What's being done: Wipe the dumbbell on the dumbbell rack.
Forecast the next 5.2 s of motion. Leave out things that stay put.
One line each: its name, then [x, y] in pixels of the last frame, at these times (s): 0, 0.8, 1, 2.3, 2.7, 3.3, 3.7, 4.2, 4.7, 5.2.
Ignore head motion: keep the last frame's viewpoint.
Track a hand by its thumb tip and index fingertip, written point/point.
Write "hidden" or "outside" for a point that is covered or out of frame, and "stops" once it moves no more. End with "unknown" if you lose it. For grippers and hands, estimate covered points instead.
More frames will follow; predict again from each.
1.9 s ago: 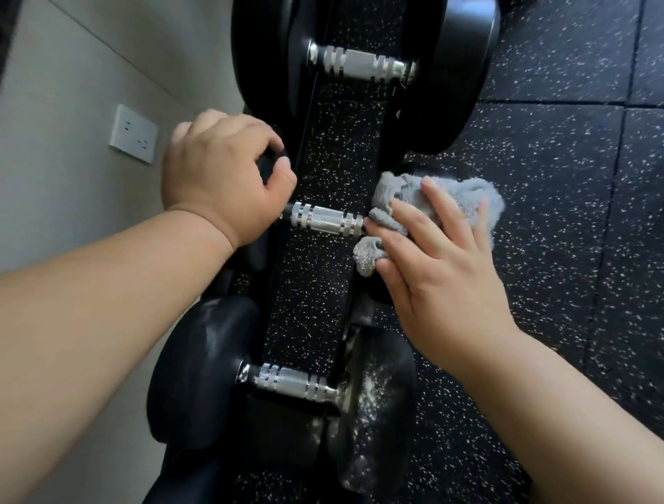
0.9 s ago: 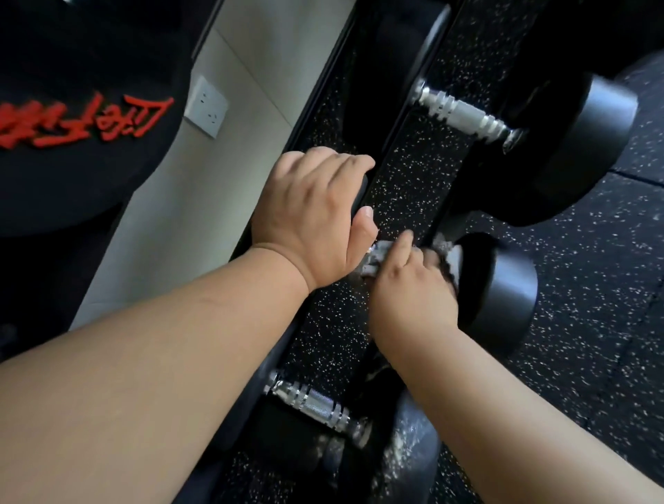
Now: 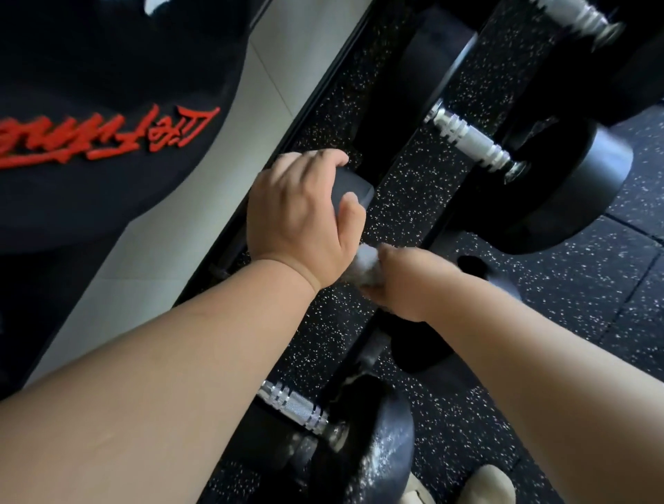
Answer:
gray cleaning cloth: [365, 266] [361, 264] [407, 225] [303, 212] [312, 207] [298, 202] [310, 232] [307, 222] [308, 203] [319, 209]
left hand: [347, 193]/[340, 163] [351, 194]/[338, 163] [346, 184]/[321, 151] [209, 327]/[217, 332] [204, 331]/[212, 333] [206, 330]/[214, 332] [193, 332]/[198, 329] [203, 333]/[202, 331] [202, 330]/[205, 332] [199, 329]/[203, 331]
right hand: [366, 290]/[386, 269] [347, 271]/[356, 263] [403, 214]/[394, 232] [304, 237]/[294, 196] [284, 302]/[260, 270] [284, 199]/[290, 184] [309, 328]/[270, 303] [306, 285]/[266, 271] [291, 267]/[260, 205] [295, 256]/[290, 187]

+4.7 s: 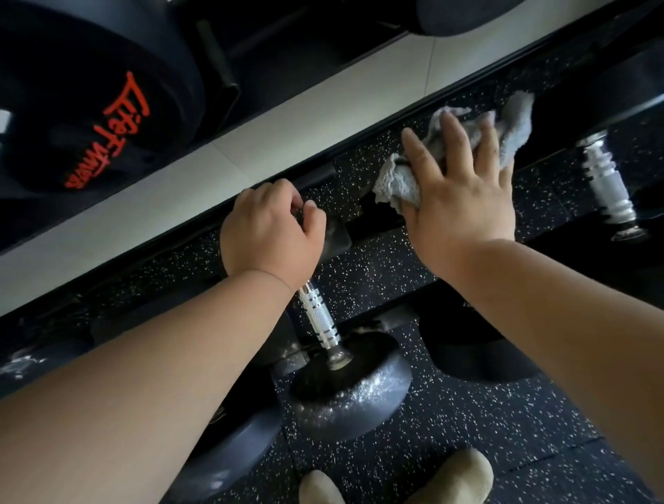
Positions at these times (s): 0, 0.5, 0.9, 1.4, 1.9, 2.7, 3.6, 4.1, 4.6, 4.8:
gray cleaning cloth: [451, 148] [458, 158] [442, 166] [459, 159] [368, 211] [260, 270] [257, 260] [252, 264] [250, 281] [293, 268]
left hand: [306, 200]/[297, 208] [304, 199]/[296, 207] [305, 202]/[298, 210] [308, 205]/[299, 209] [282, 193]/[284, 196] [132, 258]/[140, 261] [127, 261]/[137, 269] [131, 261]/[137, 266] [127, 255]/[134, 258] [134, 254]/[140, 261]
right hand: [399, 195]/[409, 128] [412, 186]/[444, 126] [425, 182]/[458, 131] [392, 200]/[399, 161] [346, 204]/[331, 213] [273, 309]/[238, 264] [263, 297]/[240, 260] [281, 294]/[239, 280] [280, 288]/[232, 284] [304, 286]/[269, 242]

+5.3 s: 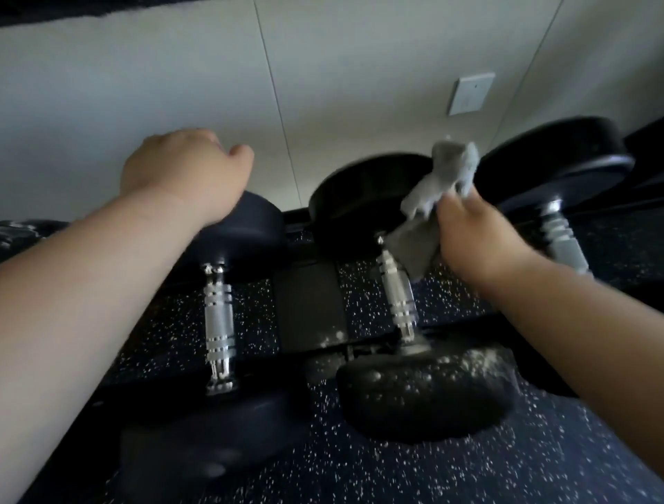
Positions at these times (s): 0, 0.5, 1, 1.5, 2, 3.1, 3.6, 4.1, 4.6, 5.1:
gray cleaning cloth: [434, 203] [405, 250] [400, 292] [408, 308] [421, 303] [417, 312] [467, 307] [385, 411] [405, 406] [382, 416]
left hand: [234, 141]/[219, 165] [235, 142]/[216, 172] [231, 136]/[213, 171] [240, 136]/[232, 159] [513, 470]/[523, 389] [411, 448]/[481, 400] [248, 461]/[262, 401] [206, 448]/[210, 390] [226, 422]/[234, 404] [227, 426]/[232, 399]
right hand: [440, 188]/[422, 187] [391, 261]/[391, 282] [401, 284]/[403, 305] [389, 294]/[402, 320] [404, 295]/[416, 307] [393, 302]/[401, 309] [430, 284]/[454, 318] [371, 427]/[385, 341] [409, 421]/[410, 359] [414, 461]/[371, 385]

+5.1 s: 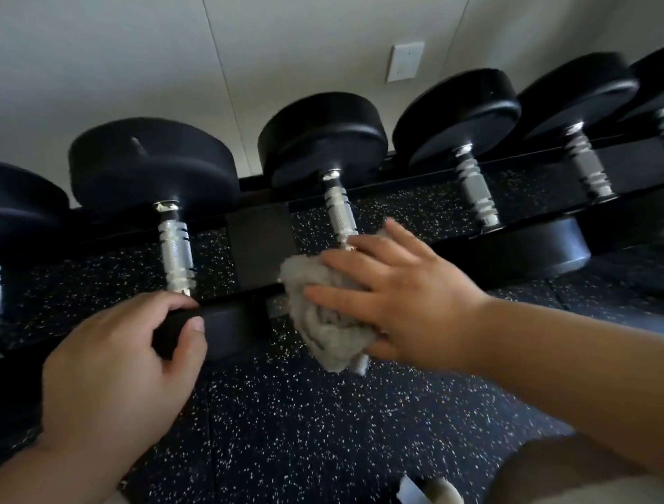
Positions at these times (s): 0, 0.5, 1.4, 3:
gray cleaning cloth: [332, 312] [357, 286] [357, 291] [338, 287]
left hand: [195, 320]/[196, 309] [183, 322]/[189, 306] [170, 323]/[179, 307] [171, 323]/[179, 306]
right hand: [358, 341]/[321, 289] [310, 323]/[309, 282] [379, 325]/[349, 275] [277, 220]/[324, 243]

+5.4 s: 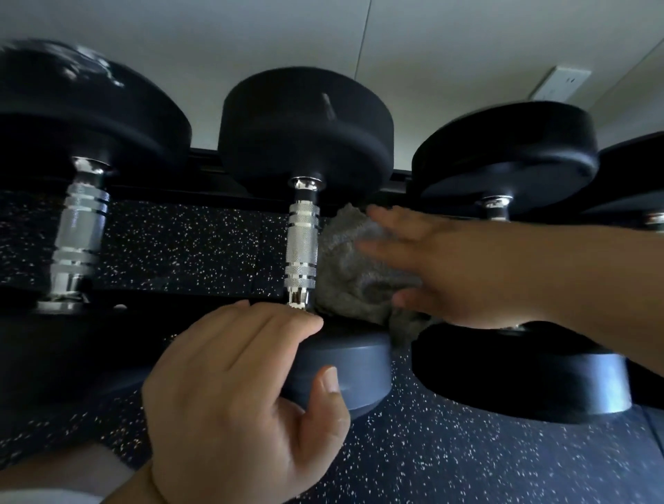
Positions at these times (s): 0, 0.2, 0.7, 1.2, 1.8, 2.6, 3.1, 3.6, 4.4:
gray cleaning cloth: [361, 272] [362, 267] [410, 288] [357, 353] [221, 352] [294, 339] [300, 356] [338, 358] [281, 45]
left hand: [320, 348]/[314, 317] [319, 351]/[311, 322] [323, 347]/[310, 322] [217, 376]/[245, 323] [31, 306]/[73, 266] [53, 311]/[85, 284] [62, 312]/[89, 286] [74, 300]/[81, 286] [106, 265]/[103, 232]
right hand: [392, 301]/[351, 243] [395, 313]/[343, 264] [471, 272]/[472, 290] [363, 379]/[367, 301] [220, 419]/[229, 346] [264, 386]/[307, 314] [257, 428]/[305, 323] [347, 370]/[353, 318] [310, 67]/[314, 44]

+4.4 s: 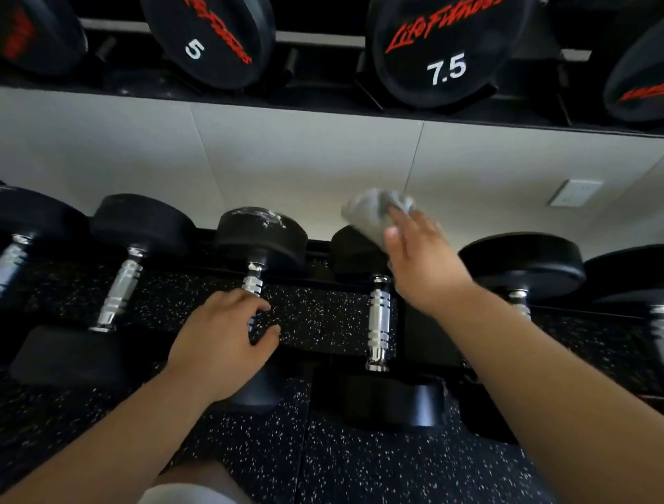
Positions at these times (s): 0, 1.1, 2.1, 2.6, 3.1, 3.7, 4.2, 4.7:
gray cleaning cloth: [376, 213] [373, 250] [388, 311] [373, 336] [398, 343] [464, 464] [412, 403] [403, 430]
left hand: [278, 325]/[270, 306] [261, 305]/[252, 285] [256, 304]/[248, 287] [259, 307]/[251, 291] [256, 304]/[252, 290] [401, 342]/[393, 324] [436, 372]/[417, 353] [438, 376]/[421, 360]
right hand: [393, 227]/[391, 209] [389, 251]/[392, 213] [391, 304]/[393, 274] [376, 333]/[389, 333] [416, 335]/[409, 345] [466, 471]/[447, 448] [410, 432]/[423, 385] [419, 447]/[423, 408]

